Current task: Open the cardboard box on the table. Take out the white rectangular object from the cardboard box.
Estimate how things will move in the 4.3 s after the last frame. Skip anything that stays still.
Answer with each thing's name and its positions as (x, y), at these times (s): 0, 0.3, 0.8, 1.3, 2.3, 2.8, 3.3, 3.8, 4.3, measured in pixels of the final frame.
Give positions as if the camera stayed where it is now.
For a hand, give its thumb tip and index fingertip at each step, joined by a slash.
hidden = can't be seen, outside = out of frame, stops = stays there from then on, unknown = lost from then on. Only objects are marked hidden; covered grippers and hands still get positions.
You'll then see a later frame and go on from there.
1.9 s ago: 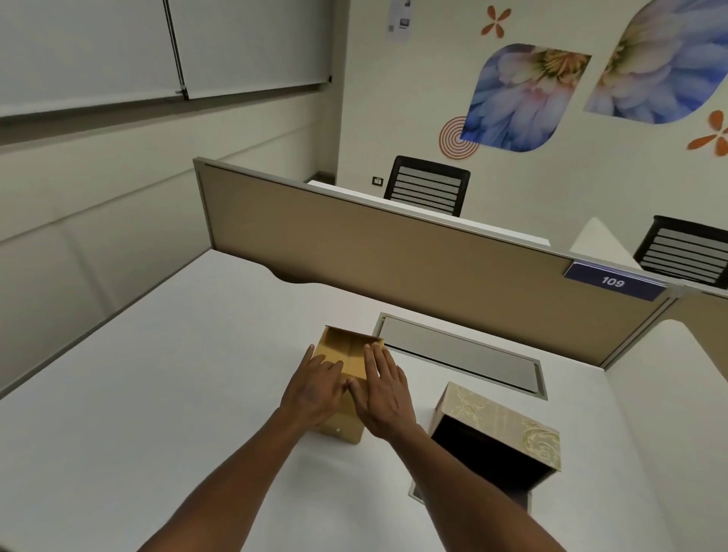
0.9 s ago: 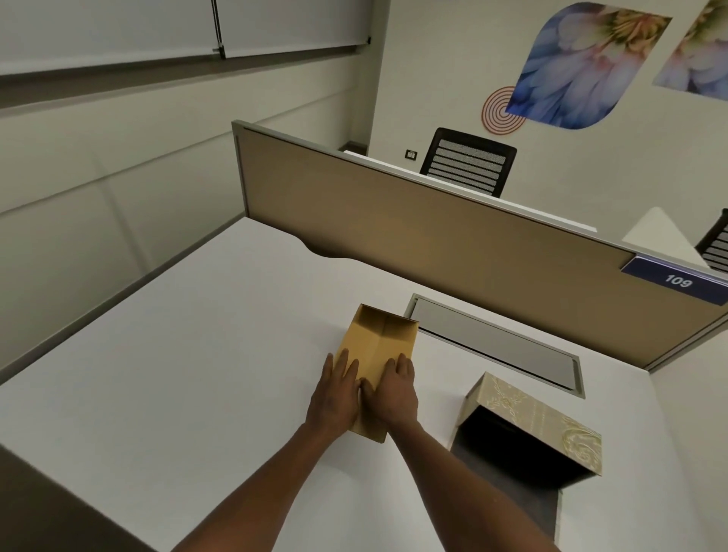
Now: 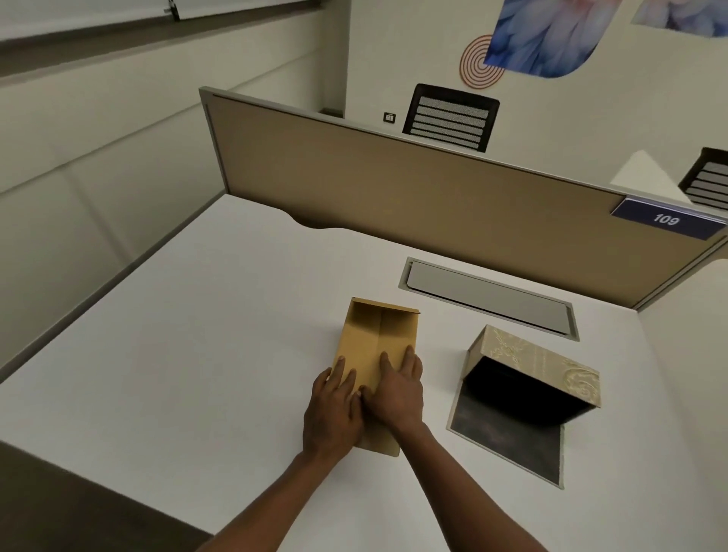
brown cardboard box: (374, 368) (375, 380) (375, 372) (377, 379) (387, 375) (381, 376) (385, 376) (386, 380) (383, 375)
left hand: (363, 394)/(353, 372) (362, 399)/(355, 377) (356, 400)/(354, 381) (365, 393)/(354, 367) (389, 378)/(364, 337) (321, 351)/(316, 324) (357, 365)/(338, 344) (363, 375)/(343, 345) (364, 375)/(344, 344)
right hand: (357, 381)/(384, 352) (362, 388)/(388, 361) (377, 340)/(399, 305) (377, 334)/(399, 313) (397, 312)/(409, 313) (446, 313)/(443, 308) (436, 341)/(442, 355) (416, 341)/(416, 317) (400, 336)/(423, 310)

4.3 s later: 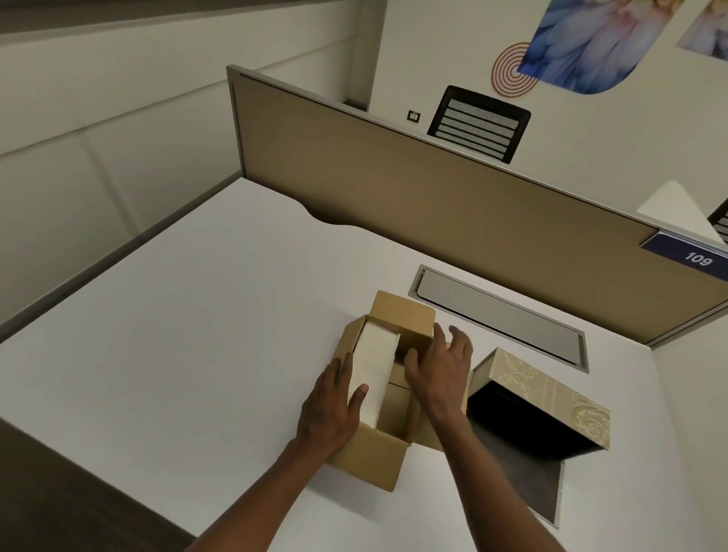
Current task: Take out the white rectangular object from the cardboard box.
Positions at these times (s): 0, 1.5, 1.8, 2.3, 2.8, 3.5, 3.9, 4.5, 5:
white stack of tissues: (374, 369) (373, 367) (374, 367) (374, 370) (373, 370) (377, 372) (389, 366) (434, 344) (445, 357)
left hand: (366, 387)/(348, 351) (360, 386)/(348, 356) (361, 387)/(348, 356) (362, 386)/(350, 356) (361, 385)/(349, 357) (362, 387)/(349, 356) (371, 383)/(348, 350) (407, 354)/(374, 334) (422, 362)/(396, 335)
right hand: (408, 350)/(434, 326) (372, 355)/(381, 377) (370, 359)/(374, 374) (373, 347)/(378, 363) (369, 350)/(379, 370) (365, 355)/(367, 364) (382, 349)/(378, 354) (446, 325)/(433, 327) (496, 345)/(490, 348)

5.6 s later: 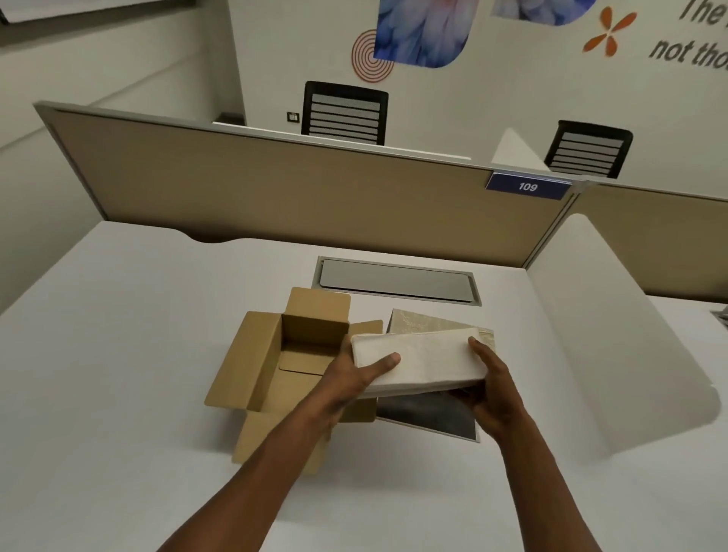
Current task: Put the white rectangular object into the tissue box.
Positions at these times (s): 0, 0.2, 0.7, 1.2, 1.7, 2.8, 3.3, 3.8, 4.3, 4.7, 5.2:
white stack of tissues: (420, 360) (476, 374) (506, 402) (477, 377) (475, 371) (475, 373) (473, 373) (484, 366) (476, 369) (483, 371) (476, 378)
left hand: (398, 357)/(372, 335) (440, 362)/(411, 342) (449, 391)/(430, 391) (421, 376)/(406, 369) (422, 372)/(400, 372) (421, 380)/(386, 361) (408, 375)/(389, 371) (444, 395)/(444, 366) (427, 397)/(408, 358) (418, 387)/(398, 353) (400, 377)/(381, 371)
right hand: (465, 343)/(463, 344) (505, 367)/(500, 365) (511, 403)/(506, 408) (471, 385)/(467, 396) (476, 376)/(473, 400) (470, 383)/(486, 385) (476, 387)/(477, 397) (442, 392)/(442, 367) (459, 394)/(465, 371) (465, 395)/(478, 371) (484, 394)/(481, 394)

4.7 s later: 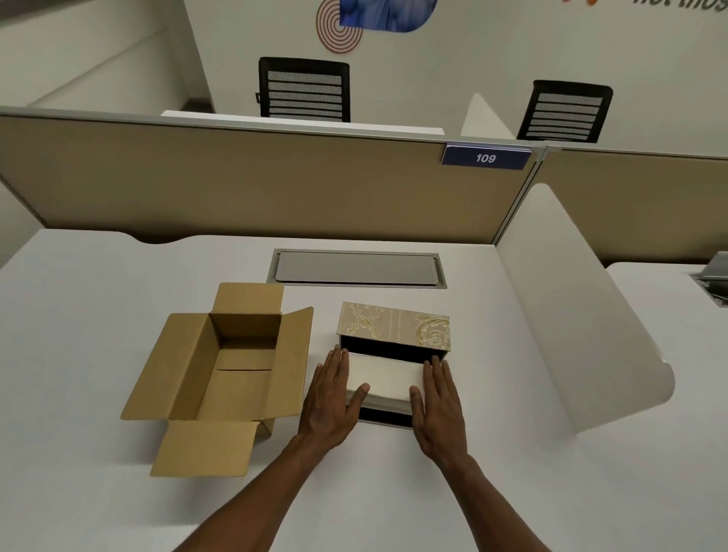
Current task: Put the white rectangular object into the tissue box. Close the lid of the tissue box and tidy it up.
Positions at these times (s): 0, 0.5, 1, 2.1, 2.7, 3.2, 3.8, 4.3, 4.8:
white stack of tissues: (387, 381) (389, 385) (387, 385) (383, 410) (383, 410) (383, 410) (383, 410) (383, 410) hidden
beige patterned tissue box: (394, 331) (394, 331) (394, 331) (387, 331) (384, 356) (388, 363) (388, 370) (386, 375) (384, 384)
left hand: (365, 384)/(345, 349) (347, 374)/(333, 368) (347, 374)/(334, 373) (390, 425)/(383, 377) (391, 430)/(379, 381) (389, 437)/(380, 383) (366, 442)/(370, 396) (366, 457)/(358, 424) (368, 430)/(361, 420)
right hand: (416, 388)/(431, 361) (436, 386)/(438, 384) (435, 384)/(439, 385) (404, 331)/(416, 309) (394, 367)/(408, 337) (375, 371)/(390, 347) (370, 375)/(387, 361) (370, 391)/(378, 359) (358, 400)/(380, 379)

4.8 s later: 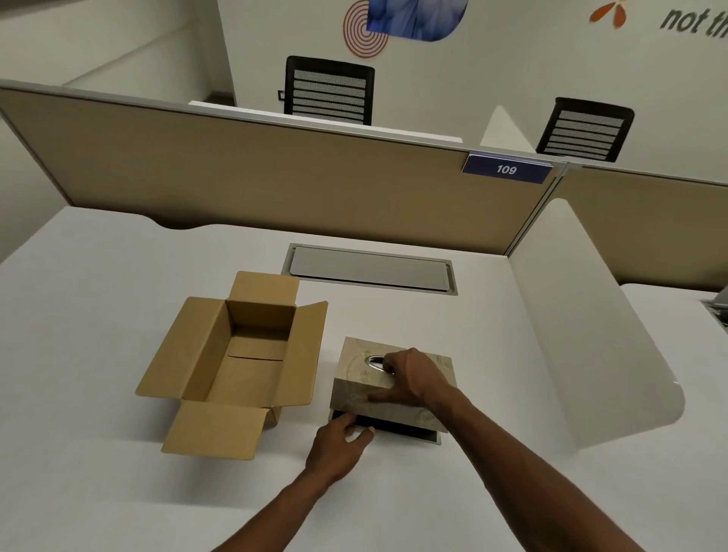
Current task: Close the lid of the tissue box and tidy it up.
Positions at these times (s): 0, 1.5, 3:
left hand: (374, 427)/(367, 417) (349, 397)/(340, 389) (366, 397)/(349, 385)
right hand: (367, 396)/(389, 378) (419, 406)/(453, 387) (448, 397)/(451, 393)

